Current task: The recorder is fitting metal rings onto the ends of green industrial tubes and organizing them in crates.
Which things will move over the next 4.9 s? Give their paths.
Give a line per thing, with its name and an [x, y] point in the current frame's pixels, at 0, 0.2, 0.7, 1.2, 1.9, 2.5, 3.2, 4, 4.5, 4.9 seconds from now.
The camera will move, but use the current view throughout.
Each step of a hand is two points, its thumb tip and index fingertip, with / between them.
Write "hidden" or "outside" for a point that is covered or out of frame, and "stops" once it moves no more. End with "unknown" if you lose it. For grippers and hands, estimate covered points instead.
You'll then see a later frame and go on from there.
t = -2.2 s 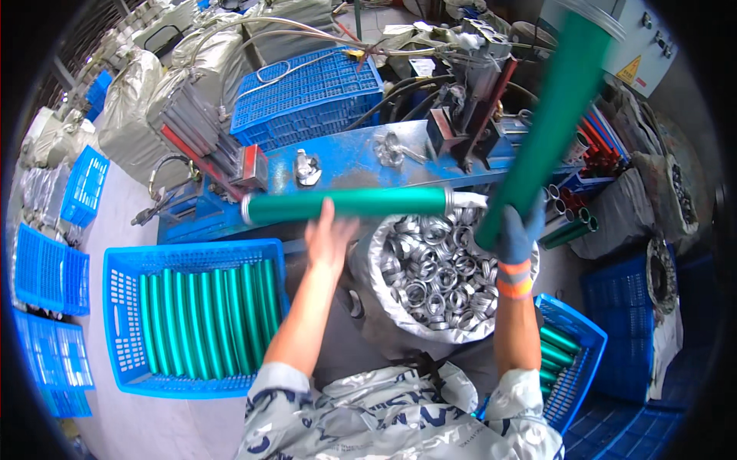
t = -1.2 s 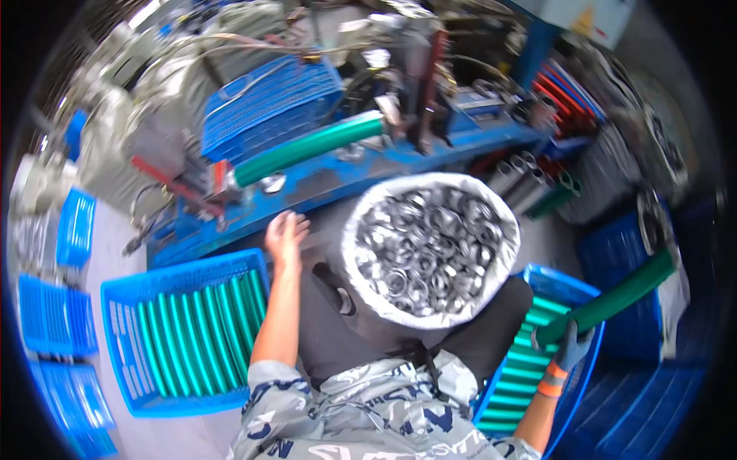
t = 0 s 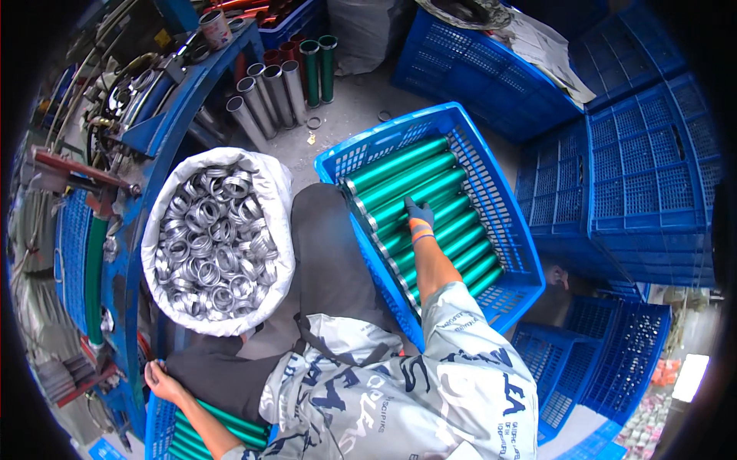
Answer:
green tube with metal end rings: [417, 198] [390, 220] stops
green tube: [386, 195] hidden hidden hidden [139, 413] [187, 387] [149, 422] [183, 402] [177, 394] [169, 400]
threaded metal ring: hidden hidden hidden hidden [229, 262] [209, 304] [97, 414] outside [181, 451] [195, 455]
threaded metal ring: hidden hidden hidden hidden hidden [236, 313] [219, 282] [210, 325] [168, 349] [145, 354]
left hand: [155, 355]/[153, 352] [152, 366]/[150, 365] [175, 398]/[171, 402] [228, 401]/[233, 412] [173, 421]/[163, 423] [186, 423]/[163, 404] [173, 430]/[155, 413] [171, 428]/[164, 415] [168, 427]/[164, 408] [170, 435]/[165, 417]
right hand: [417, 194]/[436, 200] [388, 174]/[410, 170] [233, 299]/[212, 278] [244, 291]/[223, 268] [207, 276]/[201, 283] [198, 346]/[178, 306] [207, 295]/[209, 298] [199, 353]/[176, 318] [174, 333]/[156, 314] [102, 289]/[91, 270]

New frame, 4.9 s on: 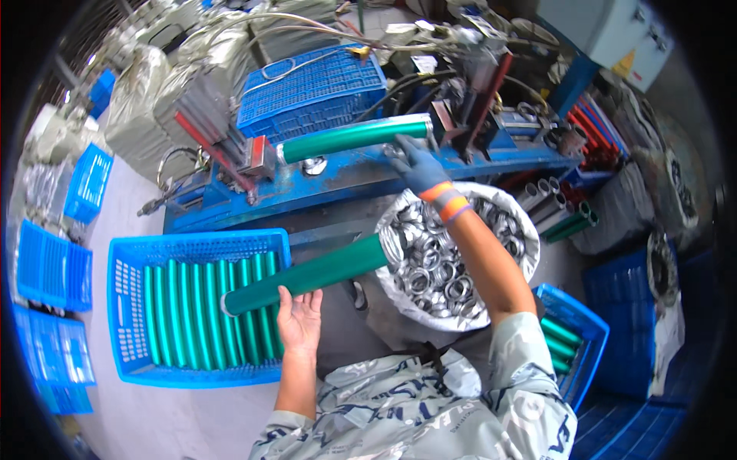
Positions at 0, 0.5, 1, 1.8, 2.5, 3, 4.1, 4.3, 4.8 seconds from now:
green tube with metal end rings: [355, 136] [312, 121] [590, 226] [591, 287] [518, 401] [536, 381] hidden hidden hidden
green tube: [311, 274] [301, 281] [357, 134] stops
green tube: hidden hidden hidden hidden hidden hidden [242, 309] [253, 303] [257, 230]
threaded metal ring: [226, 304] [218, 305] [270, 154] [284, 152] stops
threaded metal ring: [389, 247] [387, 255] [440, 125] [433, 128] stops
left hand: [277, 290]/[293, 277] [288, 289]/[297, 281] [351, 129]/[352, 133] [322, 196]/[319, 194] [312, 205]/[308, 201] [318, 208]/[313, 203] [263, 338]/[247, 337] [274, 335]/[257, 336] [282, 269]/[258, 250]
right hand: [393, 162]/[397, 140] [381, 146]/[382, 115] [530, 300]/[544, 268] [553, 328]/[560, 316] [513, 391]/[501, 400] [538, 369]/[534, 381] [448, 287]/[451, 277] [453, 280]/[458, 273] [482, 278]/[466, 261]

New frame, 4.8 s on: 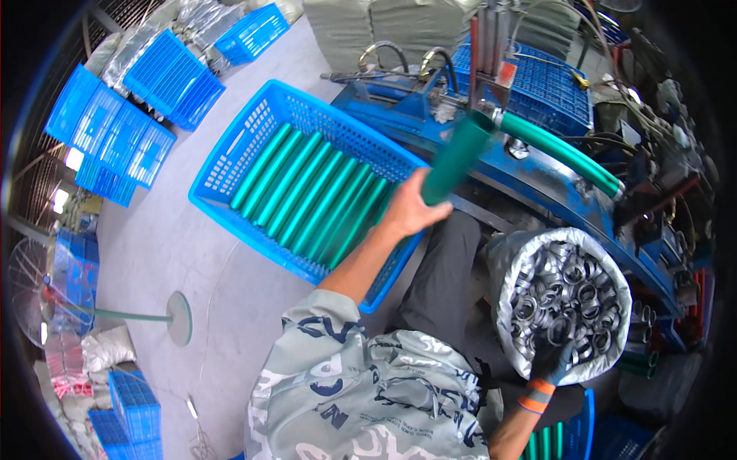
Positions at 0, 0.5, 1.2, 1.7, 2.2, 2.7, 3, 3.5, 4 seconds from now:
green tube: [455, 161] [493, 291] [483, 292] [494, 273] [434, 211] [449, 250] [484, 256] [479, 250] [485, 244]
threaded metal ring: [558, 331] [566, 341] [559, 342] [569, 292] [424, 110] [401, 163] [432, 197] [403, 190] [440, 226]
threaded metal ring: hidden hidden hidden hidden hidden [579, 291] [582, 319] [571, 313] [582, 292]
left hand: [453, 210]/[441, 177] [485, 295]/[513, 277] [475, 299]/[509, 282] [485, 295]/[507, 267] [475, 259]/[467, 216] [445, 227]/[462, 229] [476, 236]/[491, 235] [480, 244]/[491, 235] [469, 231]/[489, 233]
right hand: [578, 345]/[574, 321] [570, 357]/[576, 322] [550, 357]/[575, 321] [580, 308]/[598, 286] [569, 256]/[575, 249] [574, 297]/[572, 291] [588, 334]/[586, 310] [559, 328]/[581, 299] [564, 320]/[610, 275]

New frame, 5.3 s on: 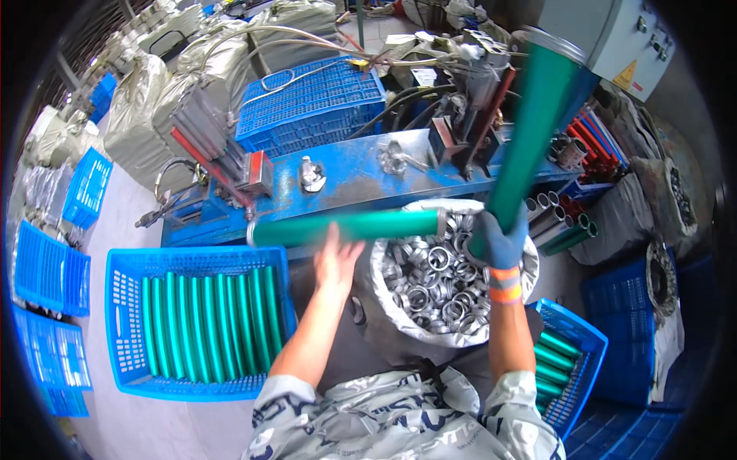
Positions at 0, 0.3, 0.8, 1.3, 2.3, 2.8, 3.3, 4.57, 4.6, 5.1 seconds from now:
green tube: [524, 149] [576, 257] [575, 280] [563, 409] [538, 397] hidden hidden hidden hidden hidden
green tube: [346, 227] [339, 155] [341, 153] [347, 152] stops
green tube: hidden hidden hidden hidden hidden [265, 319] [224, 321] [392, 317] [392, 317] [382, 314]
threaded metal ring: [555, 45] [632, 176] [634, 202] [616, 407] hidden hidden hidden hidden hidden hidden
threaded metal ring: hidden [488, 337] [493, 358] [504, 406] hidden hidden hidden hidden hidden hidden
threaded metal ring: [251, 233] [259, 173] [263, 176] hidden hidden [276, 174] stops
threaded metal ring: [441, 223] [421, 144] [420, 145] hidden hidden [424, 145] stops
threaded metal ring: hidden hidden hidden hidden hidden hidden [479, 265] [469, 301] [469, 301] [457, 295]
left hand: [326, 226]/[336, 221] [338, 145]/[339, 150] [334, 157]/[337, 166] [327, 233]/[324, 229] [262, 302]/[253, 299] [276, 350]/[252, 351] [272, 346]/[256, 345] [367, 335]/[384, 301] stops
right hand: [481, 215]/[501, 185] [532, 310]/[536, 284] [540, 332]/[541, 312] [542, 408]/[546, 408] [534, 387]/[539, 396] [473, 280]/[491, 253] [478, 278]/[481, 253] [468, 319]/[470, 286] [468, 320]/[470, 285] [458, 307]/[458, 280]

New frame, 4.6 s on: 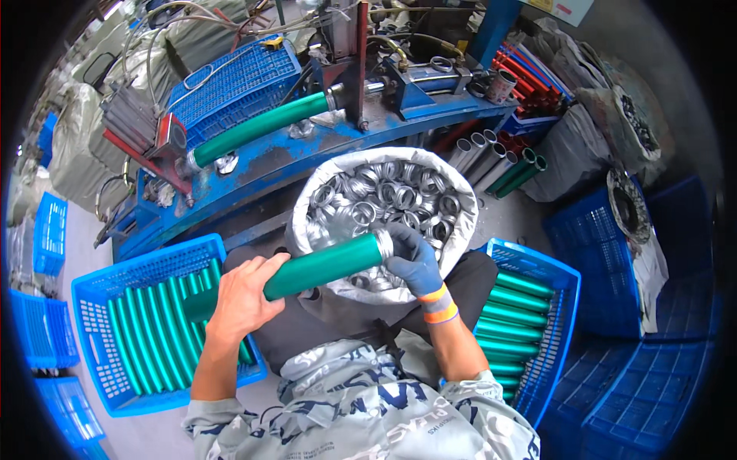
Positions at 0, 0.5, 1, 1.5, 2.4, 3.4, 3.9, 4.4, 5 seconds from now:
green tube: [260, 125] [260, 125] [260, 125] [260, 125] [260, 125] [257, 129] [348, 49] [538, 182] [553, 329]
green tube: [299, 273] [292, 272] [278, 256] [226, 284] [257, 280] [213, 251] [255, 167] [256, 126] [264, 124]
threaded metal ring: [192, 160] [192, 160] [192, 160] [192, 160] [192, 160] [193, 159] [293, 101] [584, 63] [619, 315]
threaded metal ring: [330, 100] [330, 100] [330, 100] [330, 100] [330, 100] hidden hidden [447, 299] [486, 339]
threaded metal ring: [385, 244] [375, 242] [339, 202] [122, 249] [157, 300] [148, 291] [168, 194] [186, 163] [194, 160]
threaded metal ring: hidden hidden hidden hidden [361, 256] [277, 210] [348, 146] [328, 99] [334, 99]
left hand: [278, 296]/[286, 256] [280, 293]/[289, 253] [273, 286]/[263, 248] [202, 277]/[216, 259] [233, 284]/[240, 269] [190, 266]/[208, 253] [245, 169]/[258, 165] [251, 119]/[257, 129] [236, 203]/[235, 201]
right hand: [387, 265]/[383, 227] [380, 255]/[378, 226] [400, 236]/[407, 213] [393, 249]/[396, 244] [365, 262]/[358, 244] [287, 127]/[279, 93] [362, 115]/[374, 69] [501, 267]/[489, 240] [524, 334]/[535, 332]

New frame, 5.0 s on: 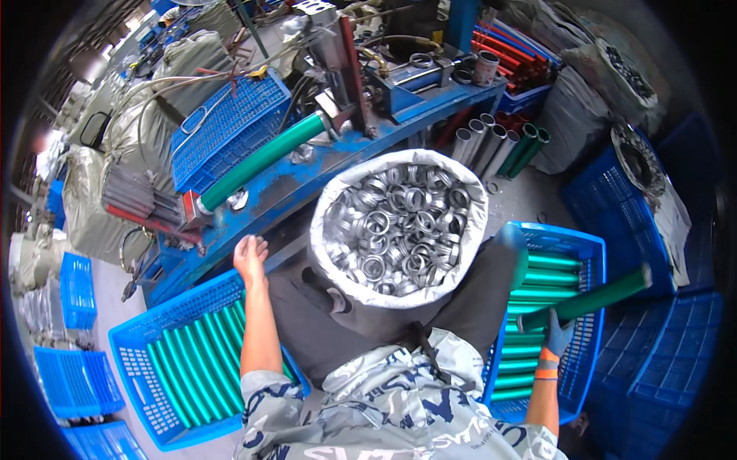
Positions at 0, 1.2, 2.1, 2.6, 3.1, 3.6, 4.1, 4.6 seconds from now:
green tube: hidden hidden [259, 338] [256, 335] [187, 287] [306, 303] [302, 311] [308, 299]
threaded metal ring: hidden hidden hidden hidden hidden [391, 252] [386, 269] [383, 254]
left hand: [254, 236]/[253, 234] [276, 248]/[272, 245] [280, 349]/[275, 361] [280, 347]/[279, 352] [228, 316]/[209, 310] [286, 332]/[280, 299] [280, 337]/[281, 302] [296, 320]/[292, 287]
right hand: [557, 312]/[567, 308] [554, 290]/[564, 284] [438, 234]/[445, 222] [449, 246]/[449, 224] [445, 231]/[425, 223] [406, 271]/[388, 239] [392, 295]/[380, 241] [390, 273]/[376, 235]

